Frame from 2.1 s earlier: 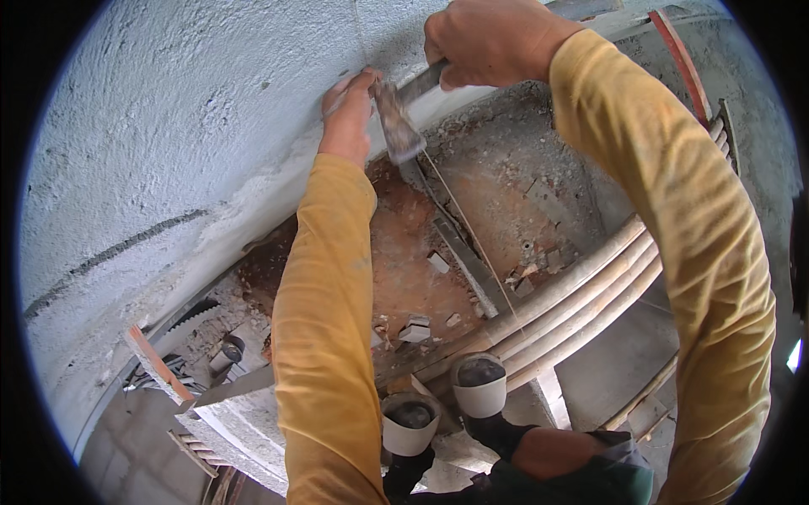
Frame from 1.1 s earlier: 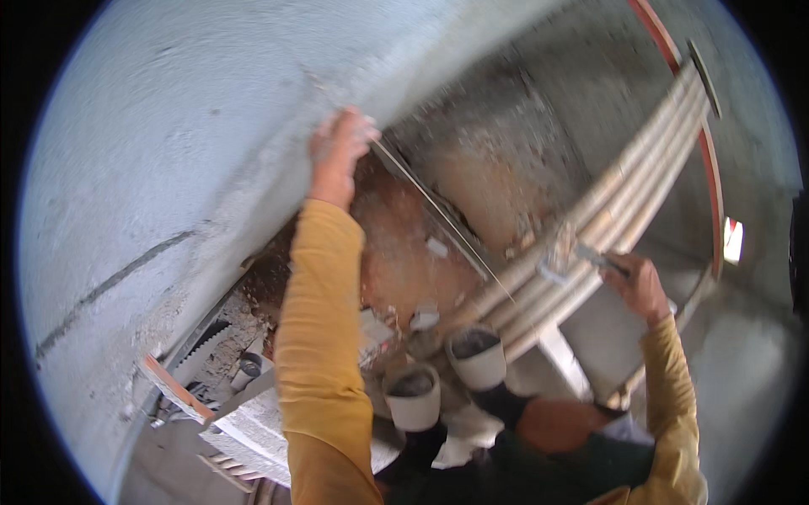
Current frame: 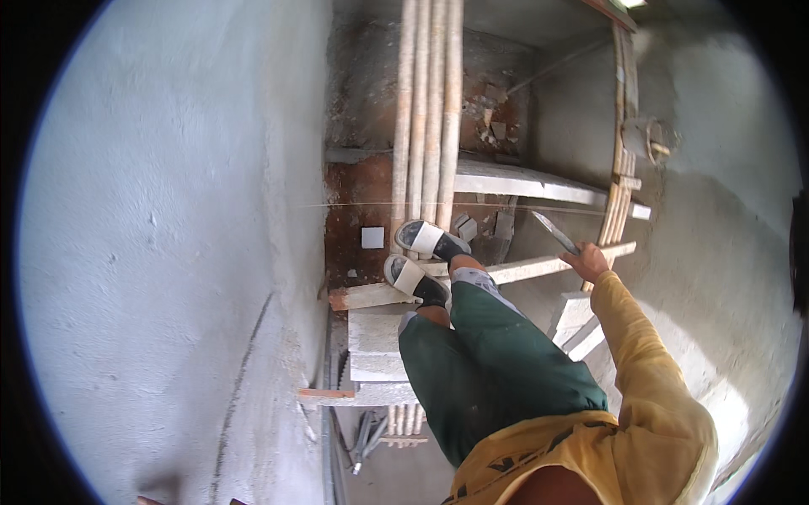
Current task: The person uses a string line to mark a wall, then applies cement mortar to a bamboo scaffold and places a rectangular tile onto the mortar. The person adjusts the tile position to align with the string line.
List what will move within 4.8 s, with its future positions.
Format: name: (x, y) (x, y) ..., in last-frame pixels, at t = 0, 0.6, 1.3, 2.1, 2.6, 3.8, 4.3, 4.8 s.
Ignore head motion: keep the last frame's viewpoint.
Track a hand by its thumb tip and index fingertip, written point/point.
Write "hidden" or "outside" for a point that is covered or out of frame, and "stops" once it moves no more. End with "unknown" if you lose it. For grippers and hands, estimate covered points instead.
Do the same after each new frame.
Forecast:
hatchet with grey metal handle: (557, 235) (565, 333) (546, 361) (540, 380) (583, 370) (545, 397) (540, 400) (579, 374)
right hand: (561, 255)/(574, 254) (564, 354)/(576, 350) (542, 386)/(555, 381) (531, 403)/(543, 400) (577, 391)/(584, 389) (535, 413)/(531, 418) (528, 415)/(520, 420) (566, 389)/(556, 392)

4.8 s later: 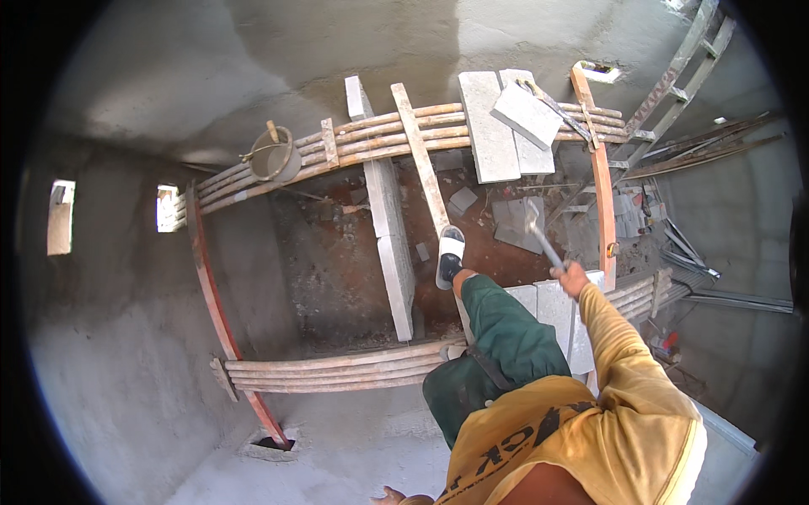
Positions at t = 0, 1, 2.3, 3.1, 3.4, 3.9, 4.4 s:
hatchet with grey metal handle: (542, 240) (496, 123) (503, 128) (493, 91) (488, 77) (465, 66) (385, 97)
left hand: (385, 485)/(370, 501) (374, 473)/(356, 481) (432, 131)/(419, 132) (420, 110)/(415, 119) (438, 110)/(434, 119) (429, 104)/(428, 115) (433, 97)/(434, 107)
right hand: (553, 274)/(559, 276) (501, 134)/(506, 133) (511, 135)/(512, 132) (525, 98)/(530, 99) (502, 66)/(512, 66) (478, 53)/(485, 50) (397, 82)/(395, 79)

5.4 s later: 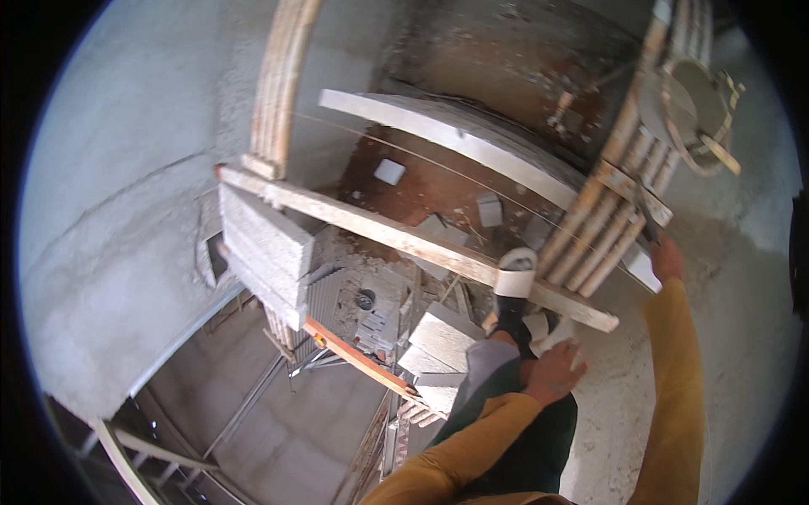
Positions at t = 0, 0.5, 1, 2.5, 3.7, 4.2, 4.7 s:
hatchet with grey metal handle: (647, 222) (649, 216) (657, 213) (675, 213) (667, 217) (668, 218) (660, 223)
left hand: (586, 365)/(580, 346) (604, 350)/(599, 331) (597, 323)/(586, 306) (460, 246)/(438, 232) (458, 274)/(432, 240) (458, 273)/(431, 239) (438, 259)/(423, 231)
right hand: (655, 246)/(659, 231) (659, 242)/(665, 233) (662, 240)/(667, 228) (695, 234)/(696, 225) (681, 255)/(688, 243) (682, 255)/(688, 243) (669, 258)/(677, 259)

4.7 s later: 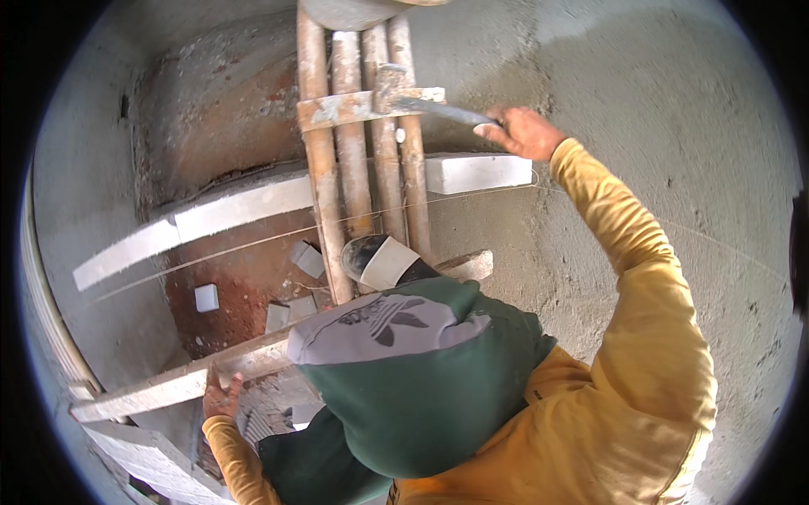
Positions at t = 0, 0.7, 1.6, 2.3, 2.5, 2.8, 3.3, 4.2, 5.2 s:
hatchet with grey metal handle: (432, 110) (182, 296) (167, 365) (174, 373) (176, 373) (167, 368) (168, 369) (167, 365) (168, 362)
left hand: (240, 375)/(210, 357) (207, 274)/(209, 262) (182, 343)/(186, 334) (188, 349)/(189, 342) (187, 349)/(190, 344) (178, 342)/(180, 337) (176, 343)/(180, 341) (175, 340)/(181, 340) (176, 338)/(178, 333)
right hand: (478, 134)/(492, 129) (463, 205)/(460, 202) (521, 192)/(518, 194) (469, 200)/(469, 185) (471, 194)/(471, 183) (472, 214)/(474, 204) (466, 198)/(469, 183) (526, 208)/(537, 196) (535, 200)/(548, 181)

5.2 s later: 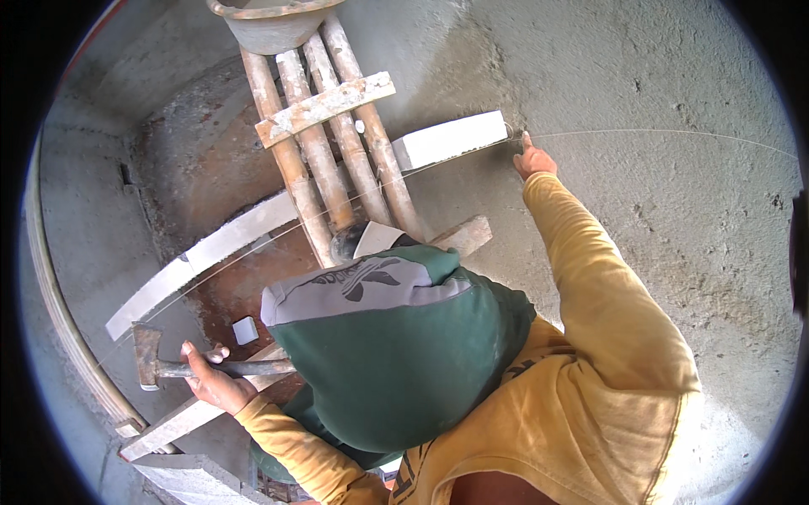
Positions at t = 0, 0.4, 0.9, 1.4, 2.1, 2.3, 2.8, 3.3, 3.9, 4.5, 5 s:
hatchet with grey metal handle: (181, 369) (180, 370) (187, 303) (323, 77) (330, 64) (337, 62) (249, 106) outside (480, 426) (476, 429) (484, 431)
left hand: (185, 346)/(188, 344) (183, 345)/(189, 344) (190, 274)/(204, 260) (269, 341)/(254, 326) (332, 398)/(312, 398) (332, 401)/(316, 402) (286, 502)/(276, 493) outside (468, 441)/(474, 441) (448, 421)/(470, 440) (456, 399)/(458, 425)
right hand: (519, 155)/(528, 133) (492, 161)/(496, 149) (273, 291)/(246, 257) (361, 85)/(359, 74) (354, 66)/(363, 54) (359, 66)/(366, 52) (292, 99)/(302, 91) (318, 458)/(306, 462) (217, 353)/(207, 337) (206, 341)/(196, 321) (216, 338)/(205, 319)

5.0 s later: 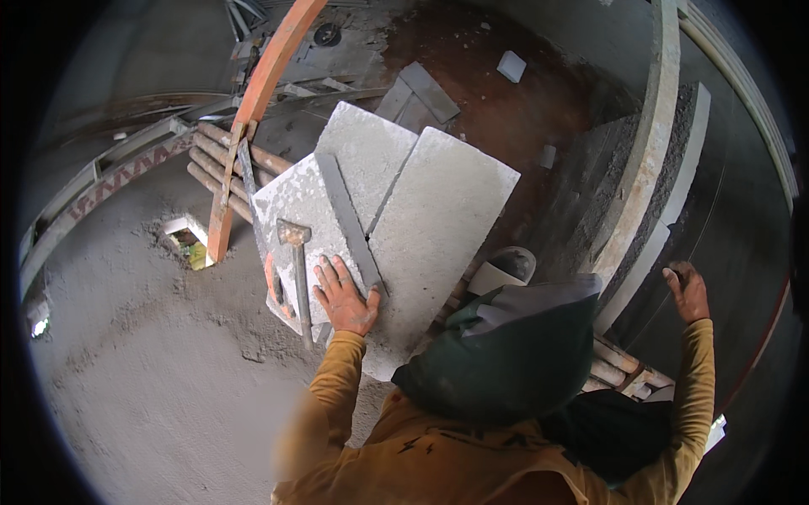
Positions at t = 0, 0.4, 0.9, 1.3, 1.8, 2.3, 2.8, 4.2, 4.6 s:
small white-speckled concrete block: (316, 242) (313, 251) (318, 248) (319, 245) (318, 249) (316, 252) (329, 244) (320, 183) hidden
left hand: (373, 290)/(333, 259) (354, 316)/(325, 279) (349, 316)/(328, 280) (351, 315)/(324, 280) (321, 292)/(279, 288) (317, 291)/(276, 287) (279, 310)/(298, 306) (294, 151)/(253, 139) (637, 74)/(643, 33)
right hand: (670, 272)/(674, 270) (668, 276)/(673, 275) (652, 248)/(657, 245) (593, 213)/(599, 209) (632, 194)/(641, 194) (584, 167)/(586, 166) (391, 156)/(398, 128) (731, 375)/(735, 363) (654, 448)/(653, 451)

